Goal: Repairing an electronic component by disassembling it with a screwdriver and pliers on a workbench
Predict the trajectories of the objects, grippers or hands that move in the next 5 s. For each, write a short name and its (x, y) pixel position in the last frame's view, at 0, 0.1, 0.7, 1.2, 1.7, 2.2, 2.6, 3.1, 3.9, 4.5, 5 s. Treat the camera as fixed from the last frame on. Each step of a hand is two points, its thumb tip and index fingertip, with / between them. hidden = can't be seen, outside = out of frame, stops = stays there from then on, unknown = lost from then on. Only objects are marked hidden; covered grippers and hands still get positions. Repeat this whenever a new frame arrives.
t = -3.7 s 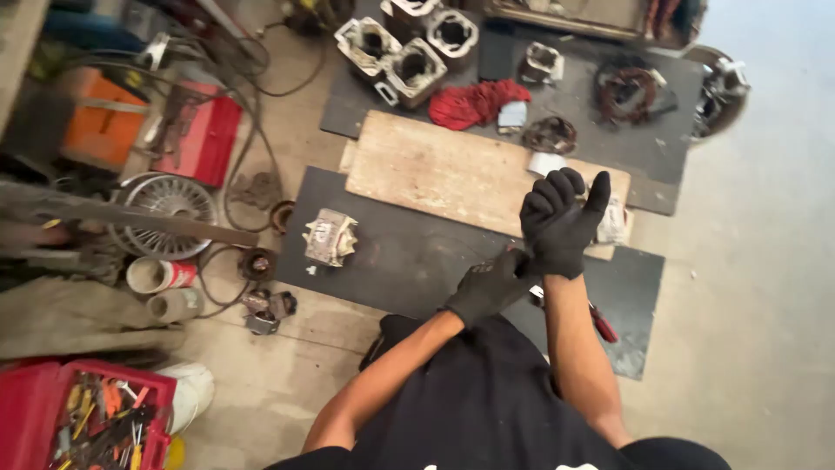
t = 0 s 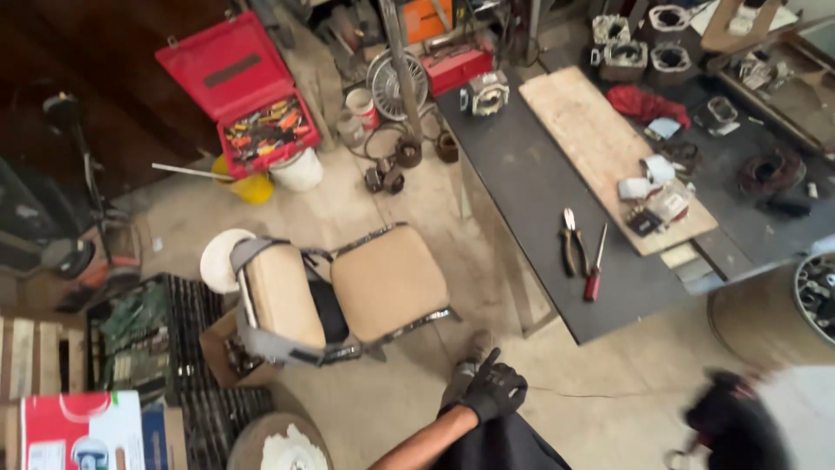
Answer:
wound copper wire bundle: (744, 389) (663, 417) outside outside outside outside outside outside outside (492, 456) (480, 386)
left hand: (522, 390)/(524, 388) (540, 431)/(545, 429) outside outside outside outside outside outside outside outside/(513, 458) (486, 396)/(494, 404)
right hand: (684, 452)/(680, 414) (655, 412)/(654, 374) outside/(525, 458) outside outside outside outside outside outside outside (505, 411)/(497, 422)

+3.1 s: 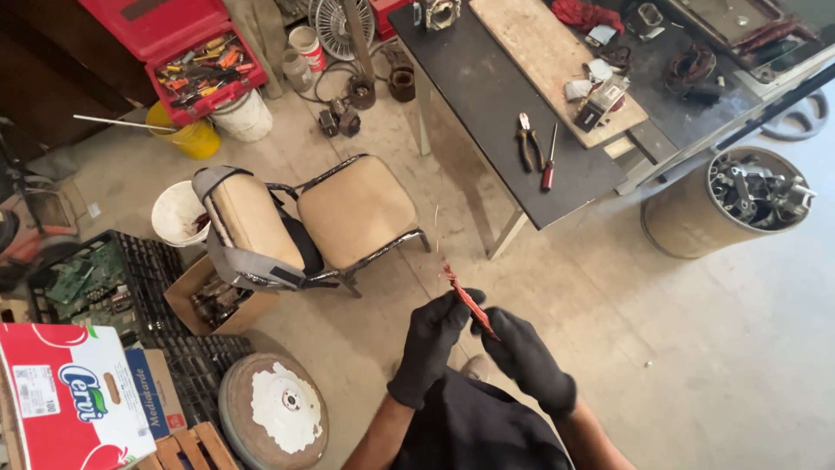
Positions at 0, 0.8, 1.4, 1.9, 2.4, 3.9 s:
wound copper wire bundle: (470, 303) (486, 302) (479, 271) (472, 218) (425, 179) (419, 157)
left hand: (467, 305)/(481, 298) (481, 294)/(496, 293) (489, 279)/(496, 274) (477, 218)/(484, 228) (430, 170)/(438, 185) (414, 150)/(429, 160)
right hand: (483, 331)/(480, 334) (500, 332)/(514, 337) (506, 293)/(502, 296) (492, 241)/(484, 252) (430, 193)/(431, 214) (428, 167)/(435, 190)

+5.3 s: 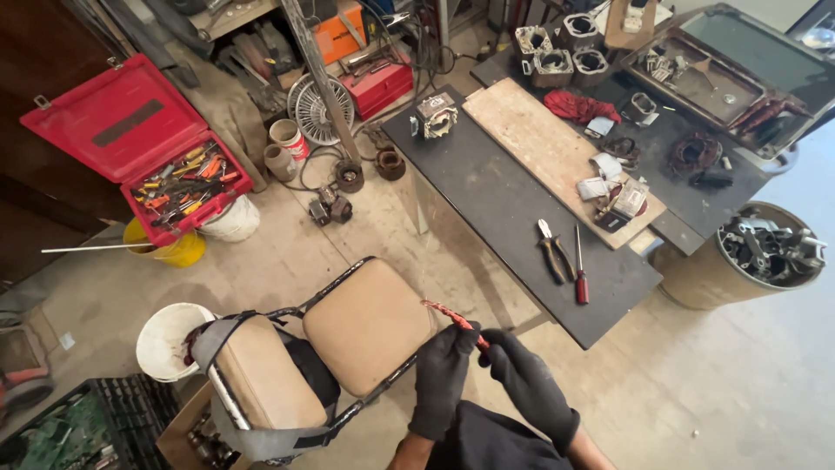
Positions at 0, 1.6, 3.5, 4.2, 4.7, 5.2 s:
wound copper wire bundle: (461, 322) (531, 173) (540, 166) (538, 167) (538, 156) (558, 156)
left hand: (478, 335)/(484, 334) (536, 183)/(543, 190) (538, 159)/(548, 166) (535, 163)/(548, 167) (541, 150)/(548, 159) (579, 138)/(581, 138)
right hand: (491, 348)/(482, 360) (550, 205)/(541, 205) (572, 200)/(559, 192) (567, 208)/(571, 187) (571, 181)/(570, 209) (569, 202)/(563, 200)

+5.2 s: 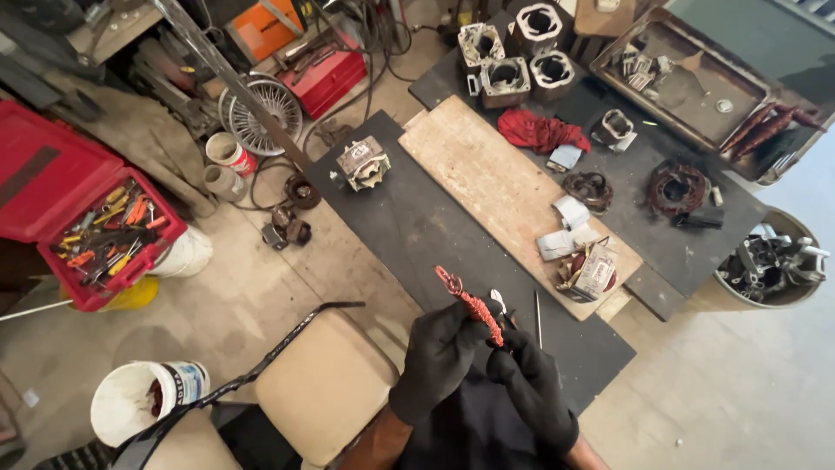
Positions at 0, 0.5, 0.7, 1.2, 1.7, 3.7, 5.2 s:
wound copper wire bundle: (476, 307) (481, 311) (480, 308) (450, 285) (416, 274) (365, 143) (387, 166)
left hand: (490, 321)/(498, 304) (495, 326)/(501, 317) (493, 320)/(503, 307) (448, 292)/(461, 287) (416, 276)/(435, 273) (354, 131)/(379, 146) (388, 170)/(401, 174)
right hand: (498, 355)/(492, 346) (499, 354)/(498, 342) (498, 356)/(512, 326) (491, 341)/(481, 320) (463, 315)/(449, 327) (405, 184)/(406, 211) (403, 202)/(395, 212)

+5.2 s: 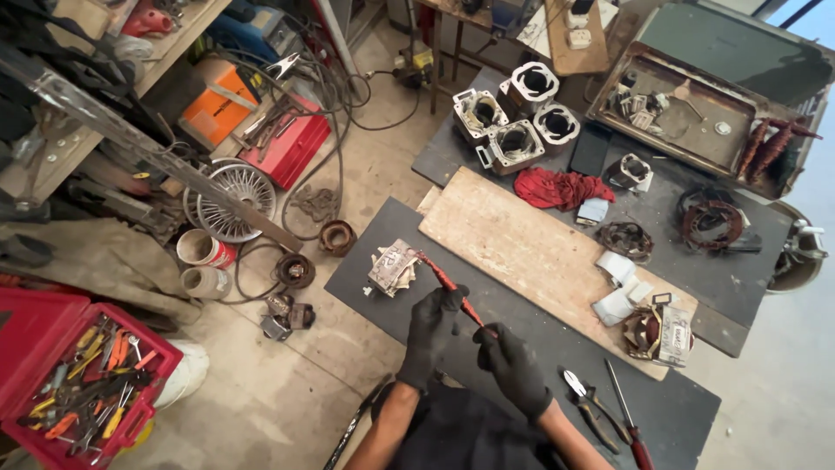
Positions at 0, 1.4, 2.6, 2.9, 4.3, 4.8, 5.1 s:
wound copper wire bundle: (451, 290) (447, 264) (433, 251) (426, 249) (468, 271) (527, 326) (570, 371)
small transformer with white bobbin: (393, 268) (393, 268) (393, 268) (393, 268) (401, 264) (453, 296) (499, 325)
left hand: (453, 294)/(465, 291) (446, 263)/(457, 269) (437, 256)/(445, 261) (432, 259)/(437, 259) (419, 269)/(388, 243) (474, 300)/(441, 275) (518, 333)/(490, 302)
right hand: (487, 333)/(477, 342) (470, 302)/(471, 296) (458, 273)/(461, 298) (450, 276)/(467, 300) (446, 284)/(449, 286) (509, 332)/(511, 334) (550, 374)/(548, 376)

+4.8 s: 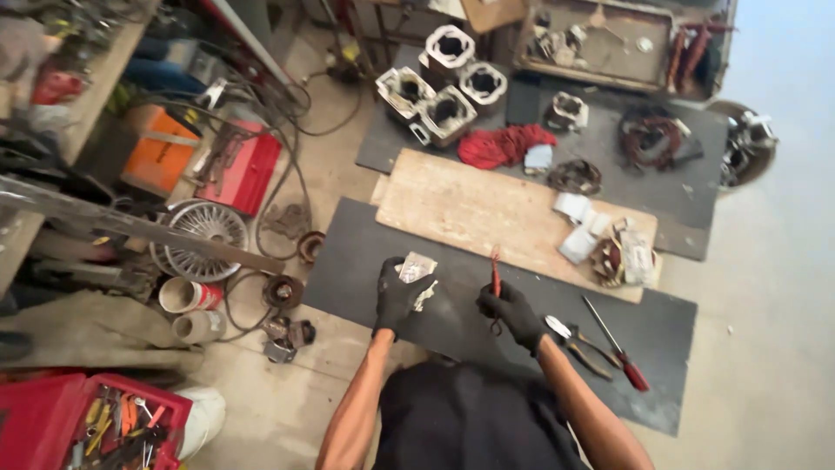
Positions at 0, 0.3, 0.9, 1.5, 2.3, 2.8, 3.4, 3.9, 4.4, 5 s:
wound copper wire bundle: (496, 286) (545, 317) (538, 314) (517, 304) (502, 308) (511, 294) (499, 300) (499, 312) (492, 308) (615, 320)
small transformer with white bobbin: (417, 277) (471, 292) (464, 304) (461, 302) stops
left hand: (436, 275)/(402, 260) (486, 295)/(456, 273) (447, 277)/(446, 277) (435, 306)/(435, 293) (440, 292)/(437, 287) (429, 307)/(428, 300) (434, 299)/(439, 292) (434, 308)/(439, 293) (437, 300)/(447, 281) (434, 300)/(442, 288)
right hand: (479, 296)/(483, 298) (527, 325)/(527, 327) (518, 329)/(521, 328) (504, 310)/(509, 308) (479, 313)/(488, 310) (490, 305)/(496, 308) (480, 310)/(484, 310) (480, 320)/(486, 320) (478, 314)/(482, 311) (602, 313)/(604, 316)

